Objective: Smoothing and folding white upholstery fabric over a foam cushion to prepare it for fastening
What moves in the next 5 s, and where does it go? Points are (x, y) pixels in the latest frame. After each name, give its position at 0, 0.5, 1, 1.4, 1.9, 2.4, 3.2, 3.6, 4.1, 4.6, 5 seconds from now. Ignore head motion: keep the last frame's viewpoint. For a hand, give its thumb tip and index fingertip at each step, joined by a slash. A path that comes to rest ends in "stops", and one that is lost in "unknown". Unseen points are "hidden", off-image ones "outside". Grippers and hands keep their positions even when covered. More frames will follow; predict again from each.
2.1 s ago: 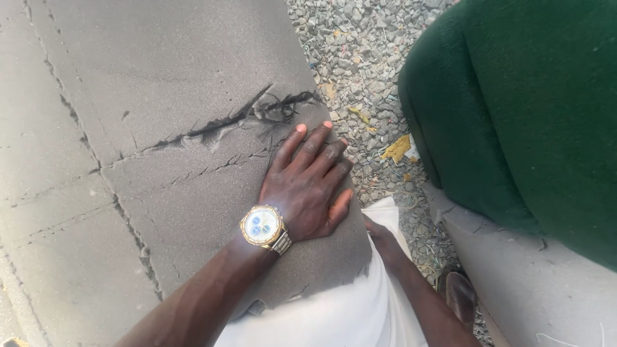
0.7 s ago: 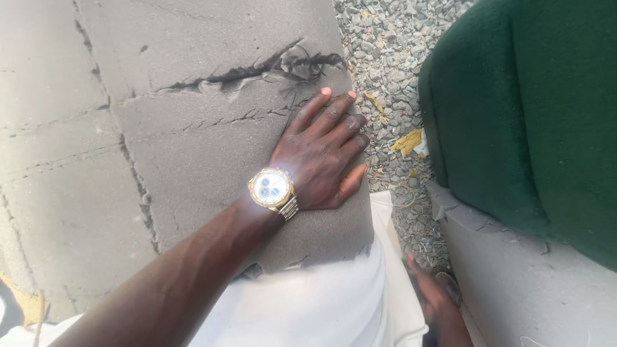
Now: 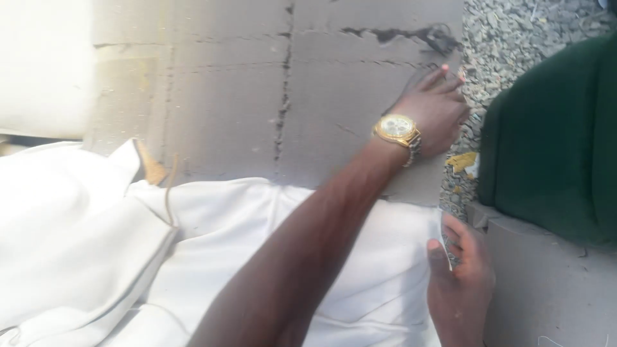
white upholstery fabric cover: (183, 265) (156, 274) (108, 254) (151, 286) (60, 286) (115, 270) (101, 258) (87, 256) (61, 249) (56, 245) (64, 243)
left hand: (458, 124)/(472, 114) (187, 200)/(186, 183) (198, 190)/(194, 176) (33, 239)/(38, 238) outside (81, 199)/(97, 192) (121, 152)/(121, 146) (152, 183)/(155, 172) (159, 162)/(160, 154) (149, 171)/(153, 170) (153, 162)/(161, 159)
right hand: (433, 241)/(443, 221) (241, 210)/(256, 190) (265, 208)/(275, 183) (272, 225)/(278, 187) (287, 225)/(292, 183) (277, 209)/(290, 182) (136, 168)/(141, 172) (123, 175)/(130, 174) (148, 156)/(157, 147) (150, 173)/(152, 164) (150, 167)/(167, 165)

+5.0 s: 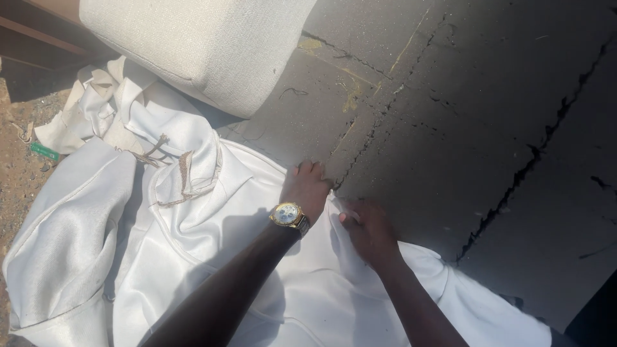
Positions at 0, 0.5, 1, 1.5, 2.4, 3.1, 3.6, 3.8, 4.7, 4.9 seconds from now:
white upholstery fabric cover: (227, 246) (242, 249) (251, 269) (272, 267) (281, 258) (276, 255) (291, 273) (294, 273) (268, 251) (264, 251)
left hand: (328, 193)/(331, 189) (335, 184)/(334, 181) (355, 212)/(364, 203) (388, 239)/(399, 236) (394, 249)/(416, 236) (384, 224)/(397, 225) (372, 218)/(379, 227) (381, 221)/(374, 220) (349, 232)/(373, 225) (359, 224)/(361, 215)
right hand: (348, 213)/(347, 207) (379, 228)/(378, 217) (408, 246)/(408, 242) (418, 285)/(432, 253) (413, 286)/(418, 242) (385, 280)/(402, 240) (391, 269)/(390, 241) (392, 277)/(385, 246) (379, 262)/(383, 225) (375, 262)/(381, 225)

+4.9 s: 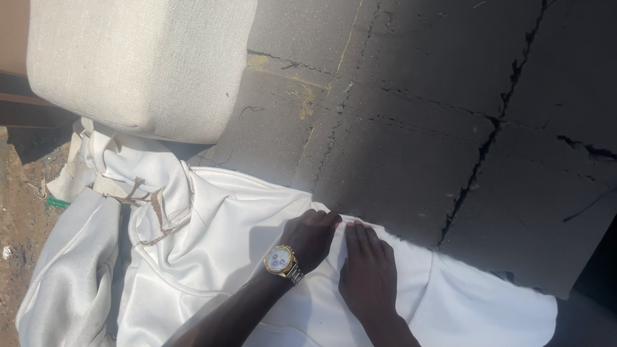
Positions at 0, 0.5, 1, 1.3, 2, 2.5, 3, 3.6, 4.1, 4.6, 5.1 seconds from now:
white upholstery fabric cover: (241, 270) (241, 263) (280, 293) (289, 293) (284, 283) (275, 277) (262, 285) (262, 284) (251, 284) (234, 263) (245, 272)
left hand: (332, 225)/(332, 216) (355, 221)/(343, 210) (355, 218)/(344, 212) (358, 223)/(351, 212) (349, 214)/(360, 140) (349, 202)/(362, 141) (308, 221)/(309, 218) (312, 213)/(307, 209) (325, 209)/(323, 199) (334, 212)/(333, 206) (331, 234)/(354, 220)
right hand: (351, 261)/(349, 223) (347, 260)/(348, 227) (348, 266)/(349, 229) (350, 265)/(351, 228) (340, 255)/(344, 218) (341, 235)/(343, 199) (332, 219)/(326, 217) (324, 216)/(326, 215) (333, 209)/(335, 209) (364, 223)/(362, 220) (362, 249)/(360, 223)

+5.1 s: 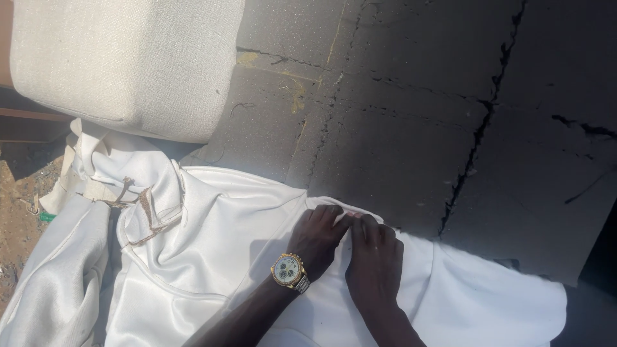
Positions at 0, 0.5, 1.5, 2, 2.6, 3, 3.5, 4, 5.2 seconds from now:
white upholstery fabric cover: (241, 270) (249, 267) (242, 261) (236, 264) (233, 263) (268, 285) (262, 270) (274, 271) (195, 277)
left hand: (329, 228)/(353, 211) (334, 230)/(352, 213) (311, 226)/(337, 208) (308, 226)/(326, 206) (304, 225)/(317, 200) (314, 212)/(312, 208) (389, 250)/(395, 238) (416, 300)/(430, 248) (145, 187)/(170, 174)
right hand: (363, 242)/(359, 215) (372, 251)/(361, 220) (397, 268)/(376, 224) (352, 251)/(331, 202) (337, 253)/(328, 209) (356, 231)/(348, 206) (441, 272)/(432, 250) (469, 311)/(472, 269) (245, 262)/(238, 230)

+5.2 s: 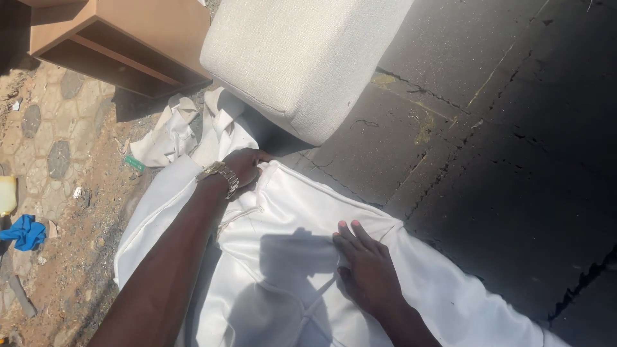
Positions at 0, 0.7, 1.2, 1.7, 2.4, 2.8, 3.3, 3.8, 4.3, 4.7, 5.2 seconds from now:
white upholstery fabric cover: (280, 265) (287, 267) (268, 264) (271, 254) (269, 242) (265, 235) (269, 237) (262, 250) (269, 248) (251, 246) (284, 261)
left hand: (254, 167)/(275, 162) (256, 179)/(250, 183) (260, 192)/(262, 183) (287, 147)/(284, 148) (289, 157)/(295, 161) (290, 161)/(302, 161) (299, 161)/(301, 158) (296, 160)/(307, 160) (308, 163)/(312, 162) (332, 214)/(343, 198) (332, 180)/(334, 174)
right hand: (337, 269)/(333, 236) (347, 278)/(338, 241) (296, 200)/(298, 181) (318, 152)/(317, 157) (309, 178)/(307, 169) (296, 175)/(302, 181) (302, 180)/(306, 174) (308, 212)/(314, 200) (318, 197)/(315, 182) (356, 204)/(363, 190) (367, 196)/(366, 198)

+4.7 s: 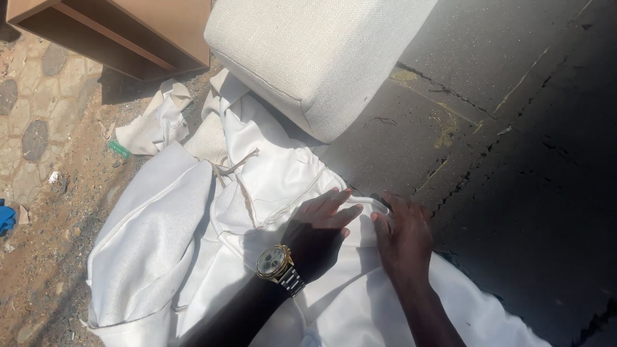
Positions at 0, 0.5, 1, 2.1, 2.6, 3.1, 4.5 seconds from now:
white upholstery fabric cover: (251, 251) (285, 269) (262, 252) (271, 232) (277, 254) (270, 254) (255, 245)
left hand: (342, 219)/(357, 202) (342, 181)/(345, 175) (359, 216)/(374, 206) (380, 207)/(387, 207) (372, 220)/(386, 215) (361, 224)/(366, 206) (321, 202)/(342, 183)
right hand: (374, 210)/(380, 195) (381, 201)/(380, 204) (382, 217)/(385, 211) (393, 255)/(397, 227) (388, 259)/(395, 217) (396, 247)/(389, 222) (343, 222)/(348, 191)

